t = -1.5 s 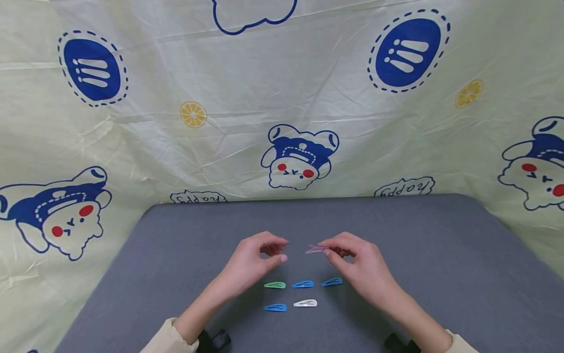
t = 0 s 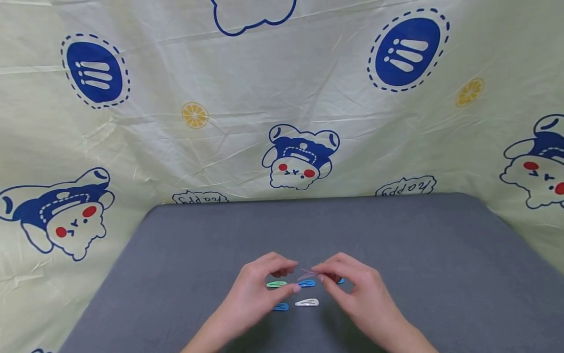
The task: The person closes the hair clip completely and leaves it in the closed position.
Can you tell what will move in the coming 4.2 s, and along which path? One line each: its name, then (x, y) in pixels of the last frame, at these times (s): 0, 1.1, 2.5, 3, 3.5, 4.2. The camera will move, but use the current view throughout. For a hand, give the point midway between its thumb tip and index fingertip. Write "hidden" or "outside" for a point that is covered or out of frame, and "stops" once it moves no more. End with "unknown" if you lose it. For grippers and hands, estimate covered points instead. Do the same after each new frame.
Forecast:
pink snap hair clip: (308, 274) (306, 280) (304, 282) (306, 282) (314, 282) (331, 287)
left hand: (310, 277) (312, 281) (307, 280) (309, 283) (316, 283) (332, 289)
right hand: (323, 274) (321, 278) (318, 285) (319, 283) (328, 282) (344, 286)

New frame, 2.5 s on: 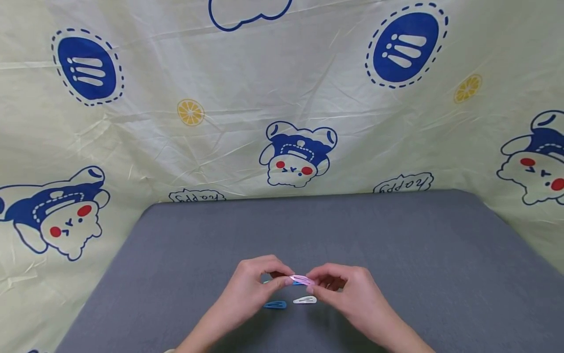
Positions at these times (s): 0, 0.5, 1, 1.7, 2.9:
pink snap hair clip: (302, 280) (304, 280) (312, 281) (329, 285) (333, 290)
left hand: (305, 279) (307, 281) (314, 282) (330, 287) (335, 291)
right hand: (316, 283) (317, 281) (326, 280) (342, 284) (346, 288)

